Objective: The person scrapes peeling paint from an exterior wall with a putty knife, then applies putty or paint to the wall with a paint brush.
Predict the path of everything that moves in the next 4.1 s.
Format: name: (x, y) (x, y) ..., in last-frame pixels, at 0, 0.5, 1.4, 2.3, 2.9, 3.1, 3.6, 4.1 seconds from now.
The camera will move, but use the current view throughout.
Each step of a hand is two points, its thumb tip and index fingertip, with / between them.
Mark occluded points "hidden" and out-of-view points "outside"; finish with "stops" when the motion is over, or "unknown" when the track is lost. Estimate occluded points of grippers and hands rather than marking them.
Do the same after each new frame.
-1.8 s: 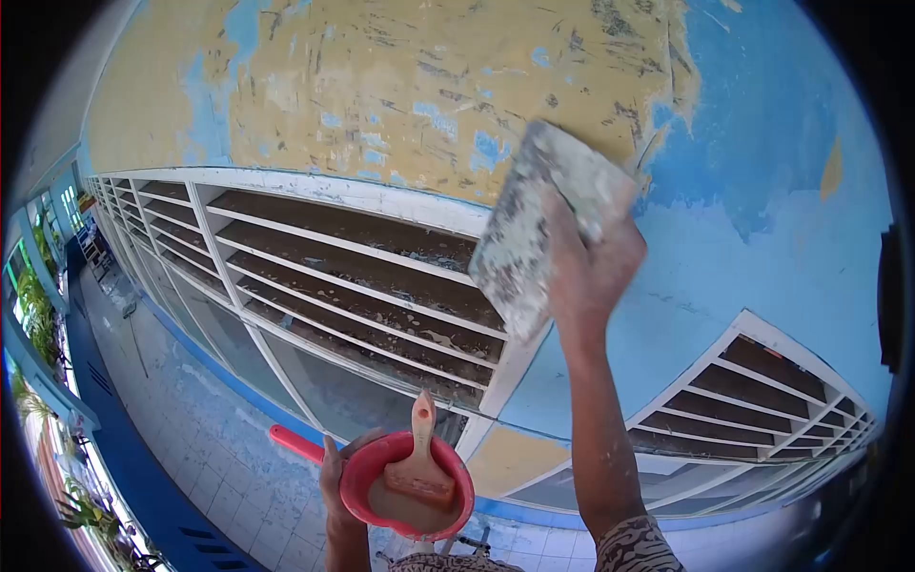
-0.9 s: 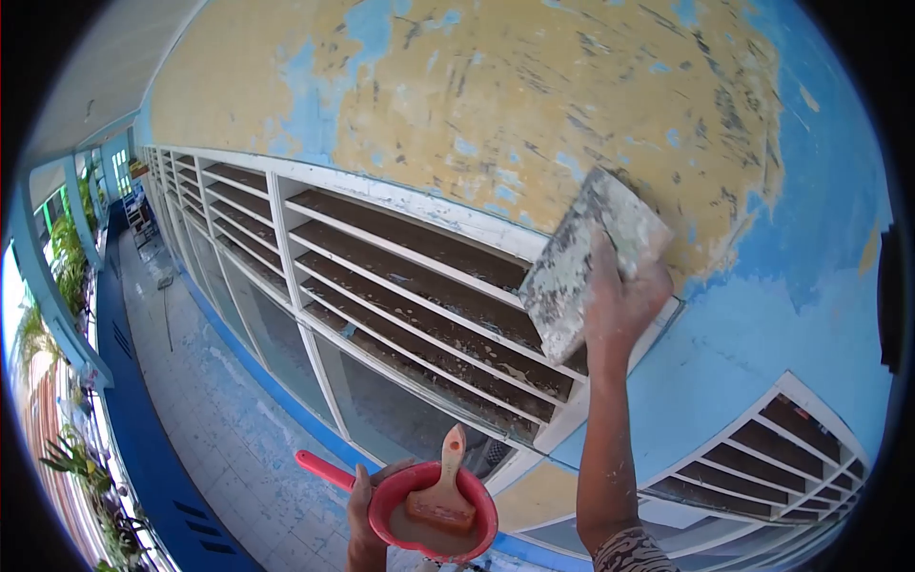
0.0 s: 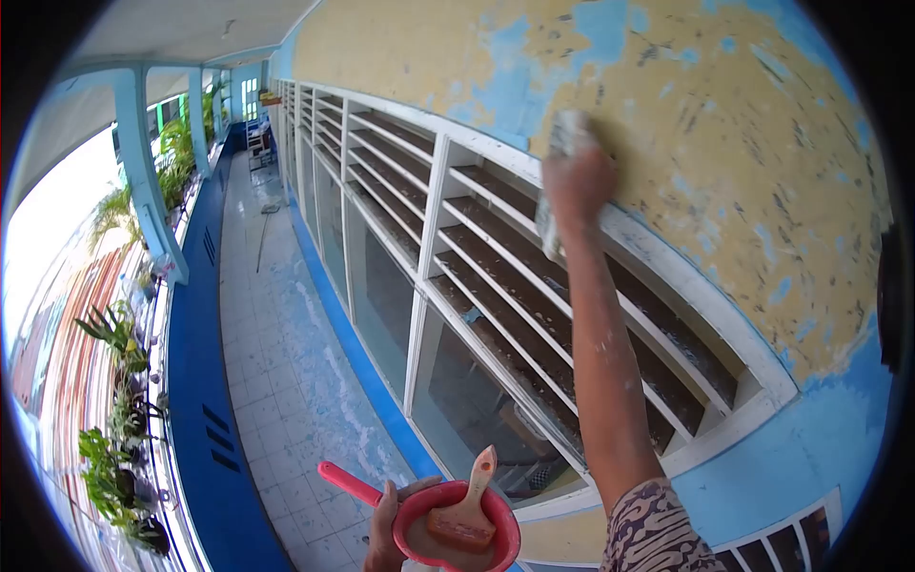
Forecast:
wide metal putty scraper: (563, 172) (530, 181) (520, 134) (601, 191) (599, 319) (596, 505) (675, 526) (684, 523)
red plastic scoop with handle: (455, 529) (421, 502) (437, 436) (444, 449) (474, 488) (489, 510) (610, 562) outside
wooden-handled paint brush: (469, 509) (426, 478) (442, 412) (448, 425) (484, 465) (509, 491) (628, 555) outside
left hand: (379, 482)/(437, 482) (342, 464)/(396, 457) (360, 394)/(413, 388) (368, 407)/(421, 403) (398, 441)/(453, 440) (427, 456)/(481, 461) (592, 504)/(615, 503) (645, 535)/(665, 553)
right hand: (561, 150)/(568, 145) (523, 144)/(542, 133) (484, 94)/(493, 77) (593, 149)/(604, 129) (600, 295)/(600, 267) (590, 496)/(594, 481) (681, 531)/(684, 519) (689, 548)/(689, 531)

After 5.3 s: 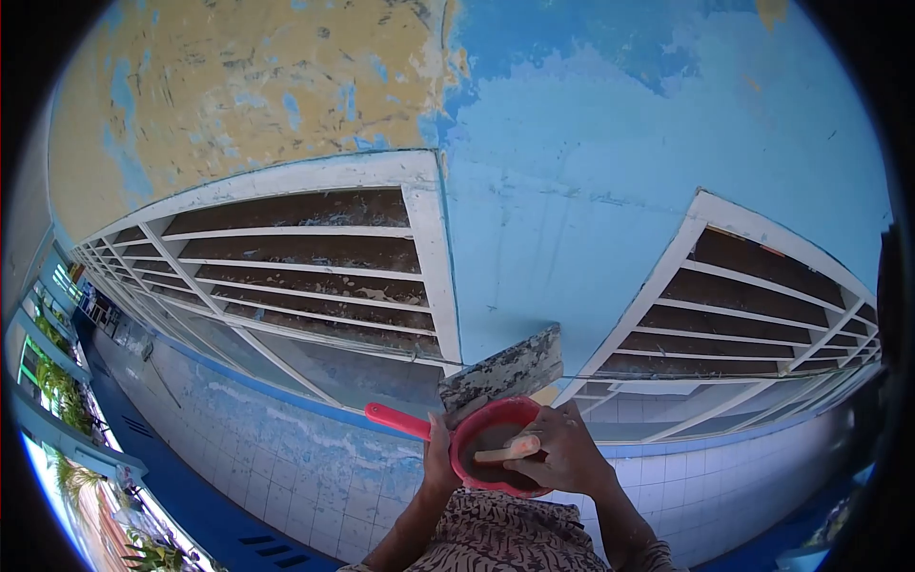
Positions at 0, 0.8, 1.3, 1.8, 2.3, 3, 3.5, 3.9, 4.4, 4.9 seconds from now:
wide metal putty scraper: (500, 373) (470, 368) (522, 376) (477, 414) (414, 419) (419, 415) (413, 417) (377, 428) (396, 426) (472, 407)
red plastic scoop with handle: (500, 446) (484, 449) (498, 456) (456, 471) (407, 476) (408, 473) (406, 475) (375, 483) (387, 482) (450, 467)
wooden-handled paint brush: (508, 452) (550, 396) (701, 55) (607, 259) (548, 395) (555, 407) (524, 312) (482, 315) (485, 384) (643, 251)
left hand: (429, 412)/(477, 402) (387, 405)/(452, 393) (418, 376)/(492, 385) (398, 417)/(449, 420) (337, 437)/(388, 434) (336, 432)/(388, 430) (334, 439)/(384, 436) (305, 450)/(354, 444) (321, 445)/(370, 441) (387, 416)/(437, 417)
right hand: (510, 468)/(513, 444) (560, 408)/(567, 387) (704, 75)/(711, 62) (606, 275)/(620, 251) (555, 406)/(550, 399) (566, 419)/(562, 407) (531, 342)/(524, 331) (491, 323)/(474, 306) (506, 375)/(481, 363) (655, 296)/(658, 281)

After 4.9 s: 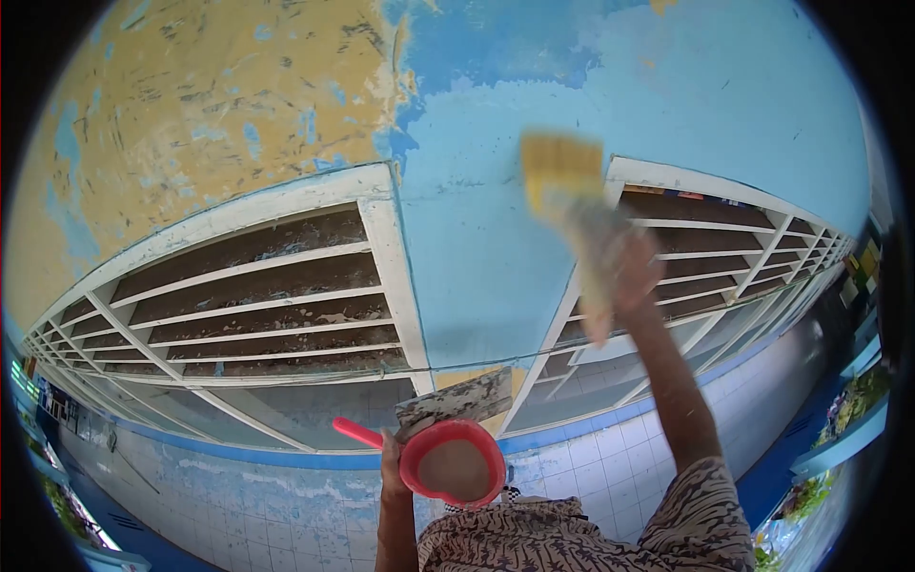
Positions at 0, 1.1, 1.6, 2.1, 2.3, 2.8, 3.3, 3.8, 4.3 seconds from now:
wide metal putty scraper: (455, 400) (400, 432) (377, 439) (379, 430) (379, 430) (371, 437) (378, 436) (384, 434) (386, 441)
red plastic scoop with handle: (452, 463) (402, 483) (382, 494) (377, 485) (377, 488) (375, 492) (381, 490) (386, 489) (392, 493)
wooden-handled paint brush: (576, 214) (533, 342) (578, 380) (554, 379) (473, 398) (489, 356) (486, 301) (552, 331) (529, 378)
left hand: (378, 431)/(424, 420) (342, 459)/(373, 449) (318, 469)/(351, 459) (312, 450)/(350, 444) (310, 452)/(348, 446) (307, 465)/(342, 455) unknown
right hand: (595, 248)/(595, 236) (532, 364)/(538, 353) (568, 386)/(576, 379) (542, 385)/(550, 378) (477, 407)/(480, 397) (497, 372)/(495, 361) (503, 311)/(495, 297) (560, 338)/(555, 326) (542, 376)/(532, 365)

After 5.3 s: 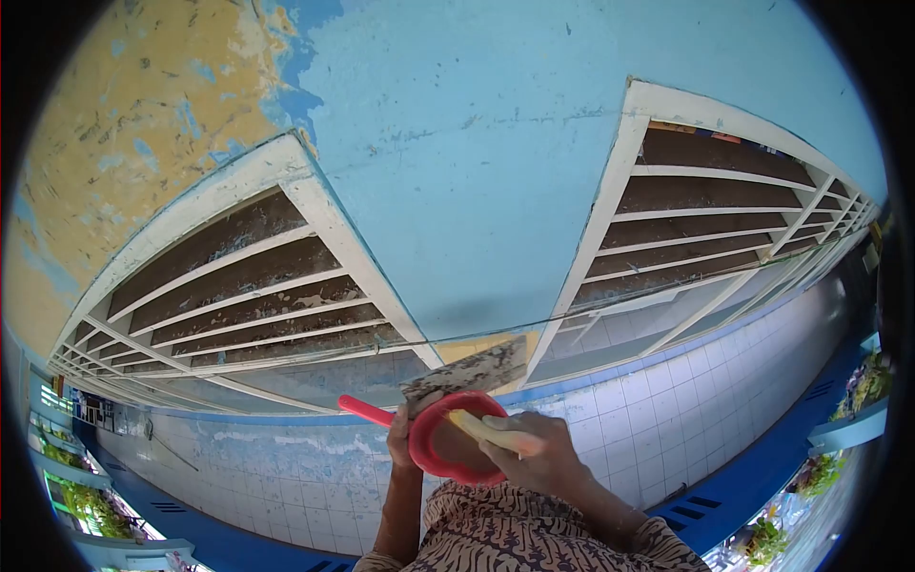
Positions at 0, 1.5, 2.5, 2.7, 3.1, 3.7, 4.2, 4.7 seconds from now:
wide metal putty scraper: (465, 373) (519, 301) (525, 278) (589, 315) (522, 283) (501, 283) (520, 281) (521, 265)
red plastic scoop with handle: (460, 439) (399, 434) (379, 423) (380, 427) (400, 426) (405, 435) (412, 413) (419, 420)
wooden-handled paint brush: (489, 430) (395, 403) (380, 398) (384, 402) (408, 403) (414, 415) (423, 390) (429, 394)
left hand: (394, 407)/(435, 395) (298, 433)/(349, 438) (290, 418)/(333, 424) (293, 422)/(340, 426) (319, 411)/(362, 422) (331, 411)/(372, 423) (332, 390)/(379, 401) (340, 395)/(384, 408)
right hand: (495, 444)/(493, 430) (523, 320)/(538, 295) (540, 283)/(556, 277) (595, 322)/(610, 296) (492, 311)/(490, 282) (475, 285)/(472, 248) (487, 297)/(478, 265) (485, 283)/(475, 247)

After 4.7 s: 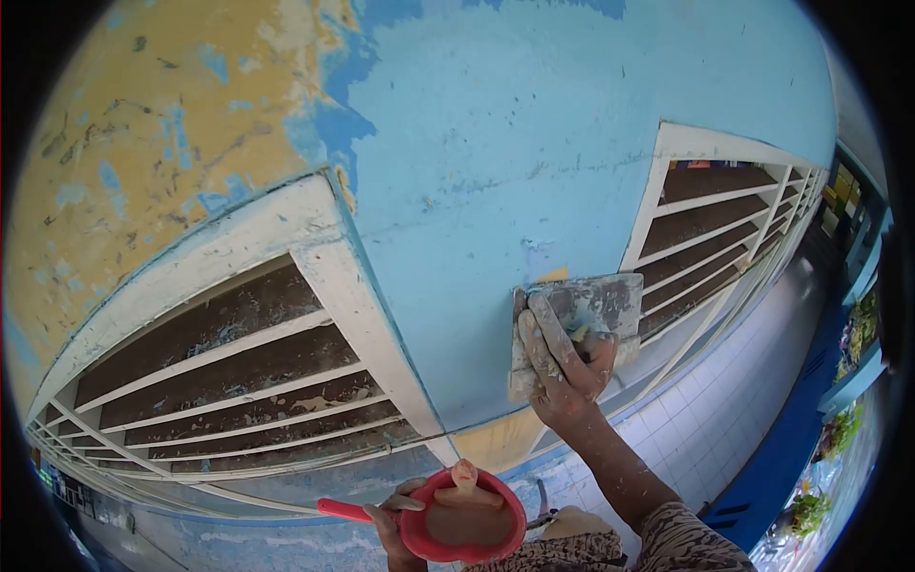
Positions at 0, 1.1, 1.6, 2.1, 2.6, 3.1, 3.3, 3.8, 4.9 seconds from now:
wide metal putty scraper: (575, 329) (592, 224) (607, 218) (611, 199) (615, 117) (569, 266) (554, 147) (518, 159) (490, 387)
red plastic scoop with handle: (460, 518) (469, 512) (444, 514) (416, 532) (403, 536) (380, 536) (379, 528) (358, 532) (362, 546)
wooden-handled paint brush: (466, 488) (474, 483) (440, 480) (407, 497) (392, 503) (370, 507) (370, 498) (349, 503) (353, 519)
left hand: (362, 505)/(418, 512) (358, 507)/(422, 509) (314, 527)/(385, 525) (293, 552)/(358, 550) (289, 552)/(345, 551) (277, 551)/(329, 548) (275, 541)/(326, 541) (258, 544)/(304, 540) (266, 555)/(313, 556)
right hand: (533, 357)/(526, 318) (554, 280)/(549, 232) (560, 282)/(559, 253) (542, 234)/(539, 182) (555, 177)/(552, 119) (505, 298)/(493, 253) (475, 244)/(475, 196) (463, 259)/(444, 220) (451, 402)/(431, 375)

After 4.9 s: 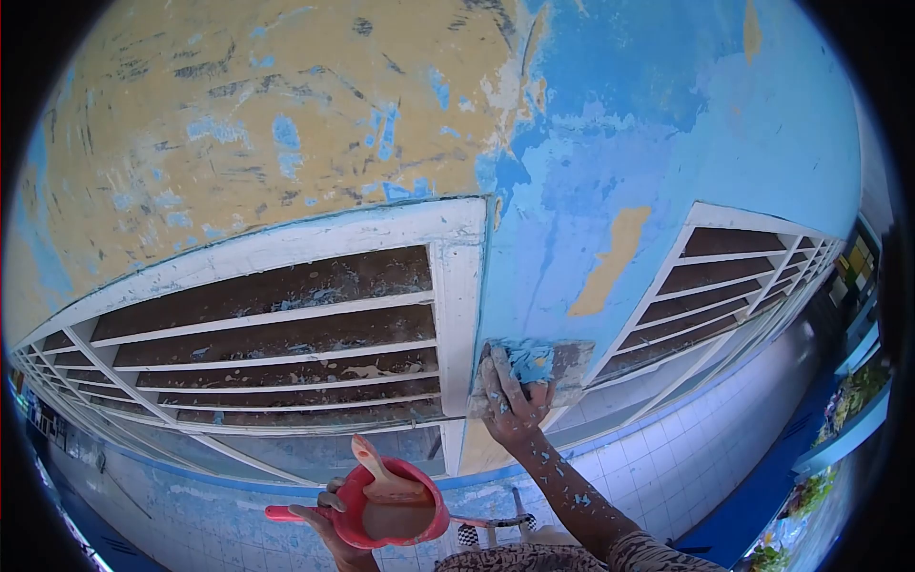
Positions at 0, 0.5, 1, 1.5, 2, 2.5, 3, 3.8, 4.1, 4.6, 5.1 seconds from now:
wide metal putty scraper: (532, 375) (557, 336) (573, 228) (604, 179) (619, 237) (575, 316) (586, 351) (574, 458) (580, 461) (628, 388) (608, 335)
red plastic scoop with handle: (389, 505) (406, 498) (396, 493) (399, 489) (415, 488) (428, 496) (450, 507) (478, 525) (489, 538) (496, 541) (483, 517)
wooden-handled paint brush: (385, 479) (406, 473) (394, 463) (396, 464) (415, 462) (431, 469) (445, 481) (471, 500) (482, 513) (488, 517) (471, 488)
left hand: (292, 508)/(341, 512) (308, 498)/(359, 506) (298, 493)/(349, 499) (300, 491)/(351, 497) (315, 484)/(364, 495) (324, 493)/(378, 502) (350, 527)/(405, 524) (380, 555)/(437, 546) (392, 571)/(449, 562) outside/(457, 566) (375, 564)/(441, 547)
right hand: (497, 383)/(489, 358) (511, 346)/(510, 329) (512, 271)/(509, 223) (538, 241)/(541, 192) (571, 237)/(569, 195) (552, 318)/(549, 282) (548, 372)/(551, 335) (574, 448)/(573, 442) (585, 446)/(579, 437) (628, 391)/(630, 369) (610, 327)/(616, 314)

